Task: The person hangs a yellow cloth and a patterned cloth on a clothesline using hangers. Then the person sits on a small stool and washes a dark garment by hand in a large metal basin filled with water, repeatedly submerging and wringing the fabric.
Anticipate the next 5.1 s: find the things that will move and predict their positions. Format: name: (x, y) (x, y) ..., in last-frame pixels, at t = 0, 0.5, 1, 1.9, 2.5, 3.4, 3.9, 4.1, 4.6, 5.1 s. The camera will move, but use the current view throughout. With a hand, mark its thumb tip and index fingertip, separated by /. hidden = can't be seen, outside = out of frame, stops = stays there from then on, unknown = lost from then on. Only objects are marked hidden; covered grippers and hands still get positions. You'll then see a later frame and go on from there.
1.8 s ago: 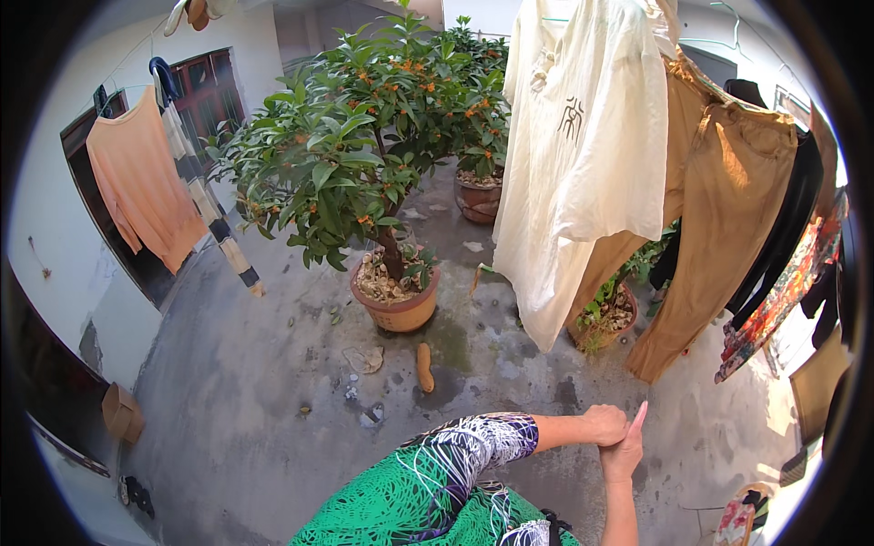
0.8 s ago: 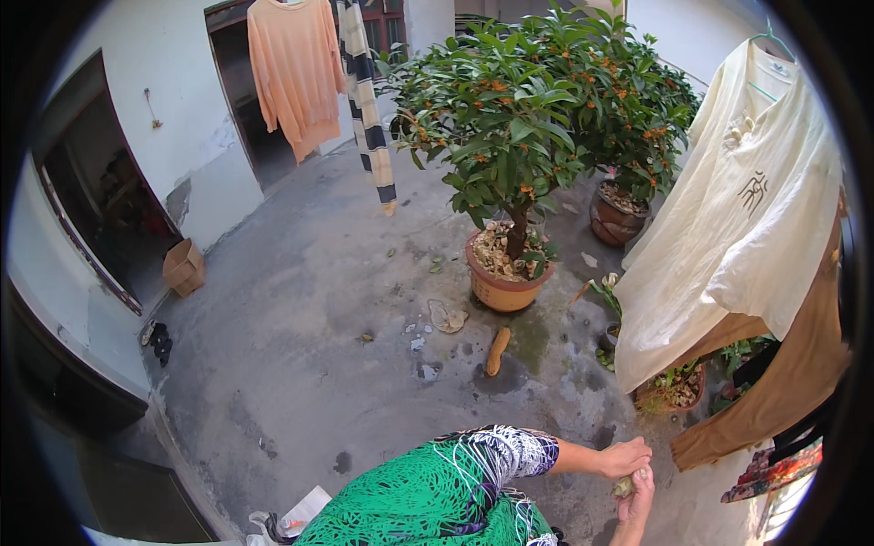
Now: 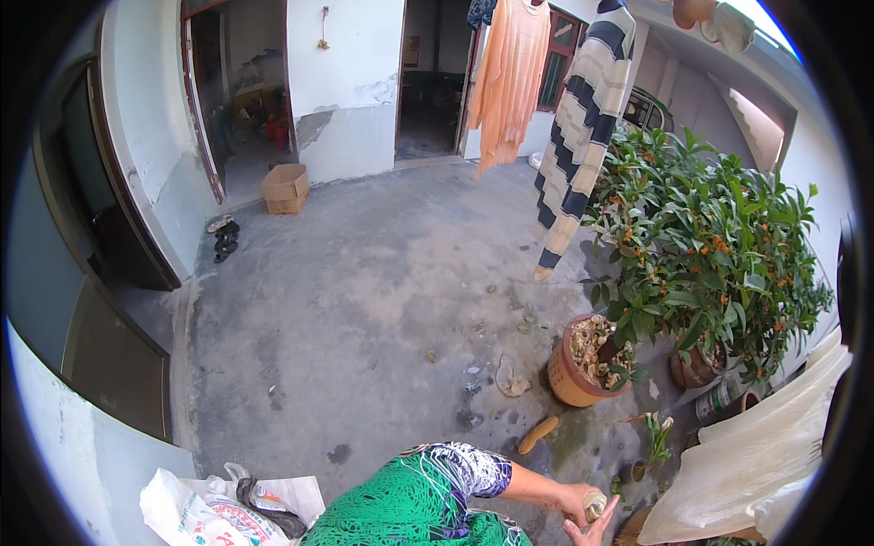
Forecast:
yellow cloth: (594, 506) (583, 484) (599, 468) hidden hidden (246, 254) (215, 237) (200, 209) (164, 221) (138, 231)
left hand: (583, 526)/(606, 507) (601, 474)/(570, 487) (613, 450)/(589, 452) (433, 345)/(449, 348) (351, 235)/(362, 218) (244, 251)/(251, 254) (207, 227)/(205, 237) (195, 200)/(191, 209) (167, 191)/(163, 199) (136, 226)/(138, 233)
right hand: (587, 511)/(614, 496) (585, 478)/(588, 472) (620, 455)/(620, 450) (422, 362)/(425, 357) (359, 240)/(351, 249) (256, 258)/(236, 235) (216, 243)/(214, 240) (200, 220)/(202, 218) (173, 207)/(172, 204) (142, 231)/(137, 230)

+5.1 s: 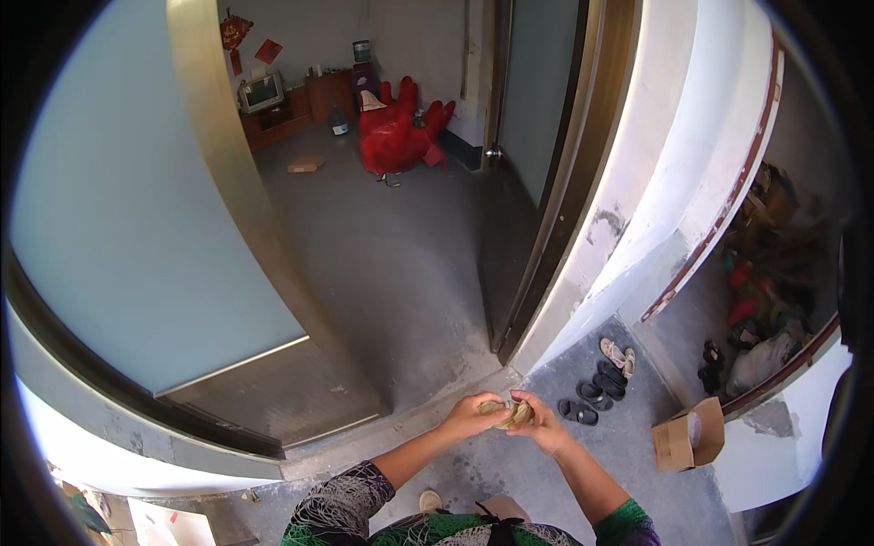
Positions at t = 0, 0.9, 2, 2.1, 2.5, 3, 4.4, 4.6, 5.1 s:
yellow cloth: (507, 412) (452, 244) (424, 162) (427, 161) (413, 151) (458, 130) (513, 144) (523, 118) (528, 112)
left hand: (511, 411)/(505, 404) (449, 238)/(444, 240) (412, 152)/(417, 158) (416, 150)/(420, 155) (407, 138)/(414, 141) (462, 127)/(465, 128) (521, 141)/(519, 146) (530, 120)/(524, 118) (519, 112)/(526, 115)
right hand: (508, 430)/(512, 395) (460, 230)/(458, 240) (428, 161)/(428, 158) (428, 161)/(427, 159) (435, 146)/(437, 143) (465, 131)/(467, 143) (555, 132)/(559, 135) (568, 119)/(571, 121) (604, 97)/(609, 102)

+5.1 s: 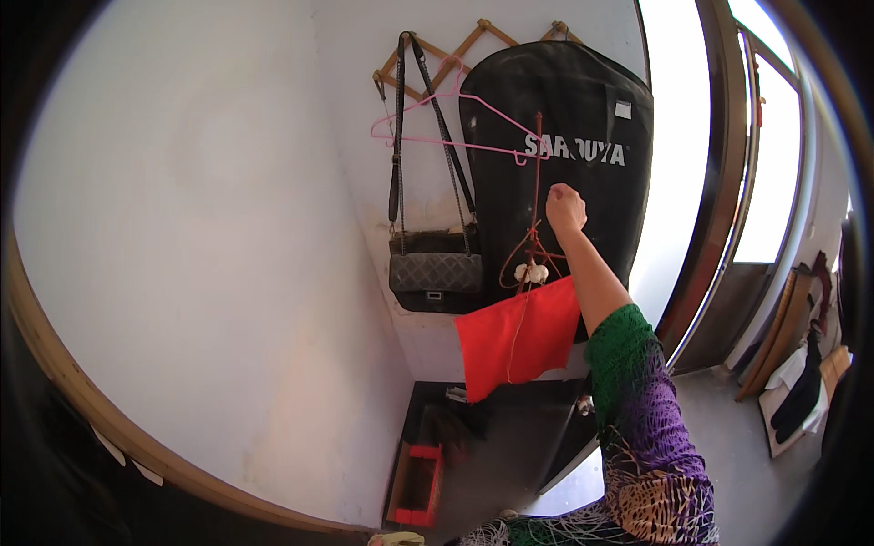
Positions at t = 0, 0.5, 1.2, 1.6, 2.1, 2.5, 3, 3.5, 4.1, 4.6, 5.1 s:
yellow cloth: (400, 539) (407, 532) (417, 522) (421, 539) outside outside outside (573, 545) (629, 504) (693, 414) (726, 376)
pink plastic hanger: (459, 123) (460, 117) (463, 189) (463, 207) (430, 418) (517, 473) (597, 493) (610, 483) (715, 437) (725, 378) (734, 341)
red flag on a stick with garlic: (519, 334) (517, 326) (504, 438) (504, 438) (504, 438) (504, 438) (504, 438) hidden hidden hidden hidden
left hand: outside/(414, 538) (437, 534)/(429, 517) (432, 523)/(438, 517) (403, 534)/(411, 528) outside outside (409, 532)/(424, 534) (568, 526)/(573, 536) (627, 465)/(638, 489) (694, 389)/(698, 393) (727, 353)/(728, 369)
right hand: (553, 190)/(552, 190) (530, 155)/(541, 147) (521, 154)/(517, 157) (538, 136)/(522, 137) (478, 379)/(470, 390) (582, 470)/(576, 473) (605, 495)/(597, 502) (579, 500)/(582, 502) (700, 459)/(693, 463) (745, 424)/(731, 422) (728, 385)/(729, 377)

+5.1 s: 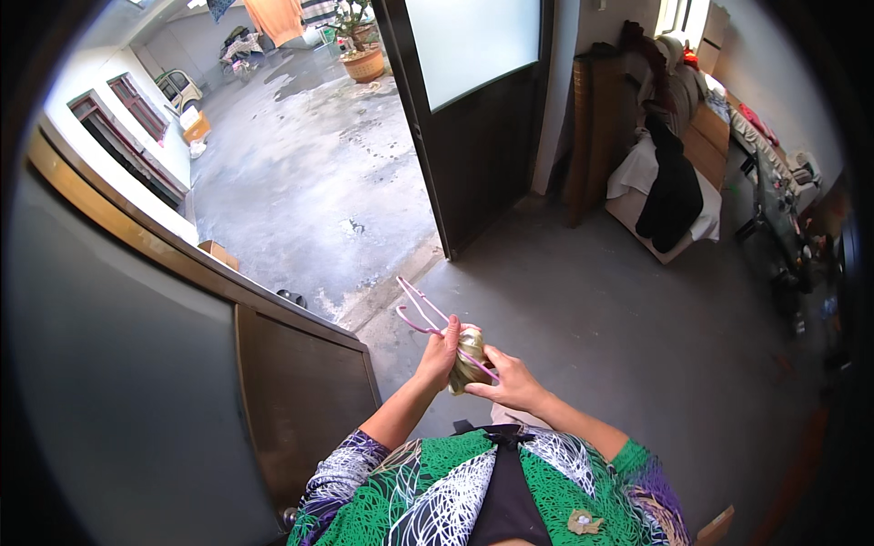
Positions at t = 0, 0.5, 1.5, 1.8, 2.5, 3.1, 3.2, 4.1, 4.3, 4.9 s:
yellow cloth: (468, 359) (430, 312) (312, 241) (294, 230) (319, 182) (323, 155) (315, 153) (340, 74) (349, 67) (372, 46)
pink plastic hanger: (440, 328) (408, 217) (296, 185) (290, 168) (285, 141) (303, 103) (312, 95) (336, 46) (346, 40) (372, 27)
left hand: (454, 317)/(475, 332) (393, 305)/(403, 301) (278, 213)/(285, 206) (262, 201)/(266, 197) (301, 153)/(300, 152) (287, 131)/(285, 131) (284, 123)/(282, 124) (339, 67)/(338, 63) (345, 57)/(343, 54) (363, 45)/(363, 43)
right hand: (473, 383)/(479, 351) (428, 261)/(428, 258) (316, 187)/(323, 188) (303, 166)/(306, 172) (295, 140)/(297, 145) (322, 97)/(324, 100) (325, 89)/(326, 92) (342, 50)/(342, 52) (350, 43)/(351, 45) (374, 28)/(374, 31)

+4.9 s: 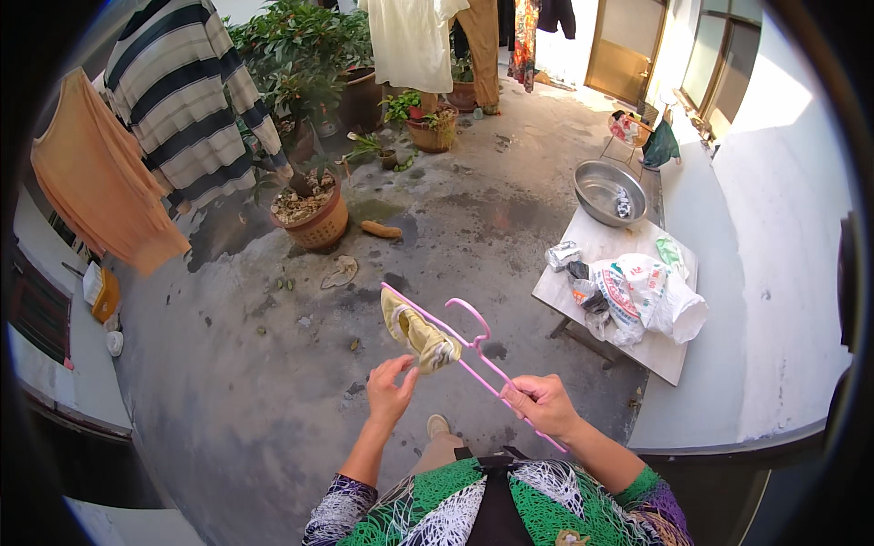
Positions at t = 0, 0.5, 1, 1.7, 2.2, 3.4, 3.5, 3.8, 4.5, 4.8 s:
yellow cloth: (417, 332) (441, 228) (443, 155) (390, 14) outside outside stops
pink plastic hanger: (472, 360) (479, 214) (470, 121) outside outside hidden hidden hidden hidden hidden
left hand: (414, 370)/(409, 359) (458, 254)/(450, 238) (477, 156)/(472, 151) (392, 158)/(391, 154) (387, 167)/(386, 164) (395, 176)/(396, 175) (393, 176)/(394, 175) (411, 166)/(412, 167) (476, 167)/(475, 171) (478, 174)/(475, 180)
right hand: (504, 393)/(502, 399) (509, 239)/(504, 247) (489, 132)/(485, 141) outside outside outside outside (573, 106)/(576, 113) (615, 219)/(631, 219) (619, 228)/(635, 229)

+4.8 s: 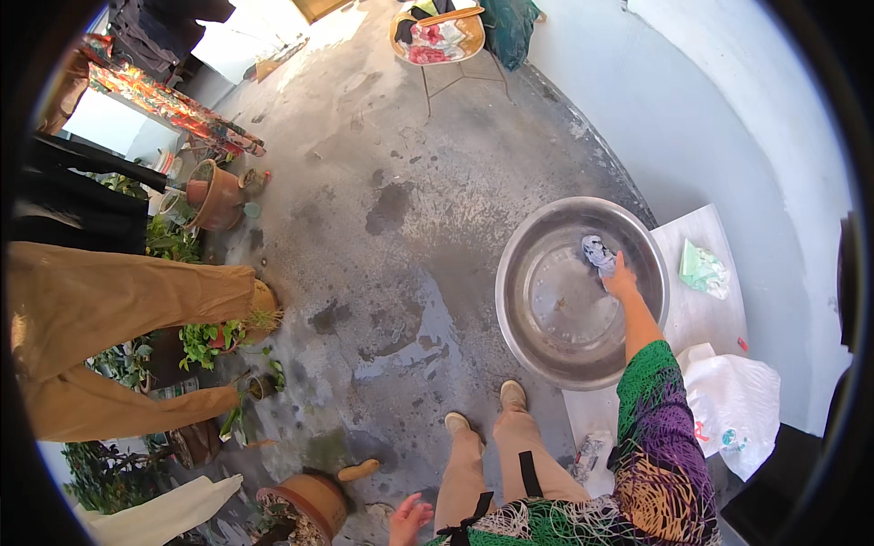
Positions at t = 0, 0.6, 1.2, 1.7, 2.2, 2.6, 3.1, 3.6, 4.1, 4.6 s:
black-and-white patterned cloth: (598, 255) (583, 279) (468, 382) (394, 429) (363, 519) (329, 425) (279, 514) outside (282, 465) (298, 456)
left hand: (419, 506)/(416, 495) (433, 491)/(433, 480) (432, 394)/(464, 359) (388, 434)/(423, 396) (374, 521)/(405, 477) (337, 428)/(329, 419) (273, 516)/(289, 505) outside/(297, 533) (292, 475)/(284, 457) (305, 459)/(299, 450)
right hand: (600, 281)/(618, 250) (588, 284)/(599, 278) (488, 396)/(480, 372) (477, 367)/(430, 318) (295, 470)/(275, 452) (276, 405)/(274, 395) (213, 470)/(228, 452) (216, 519)/(221, 513) (239, 450)/(249, 452) (256, 443)/(265, 443)

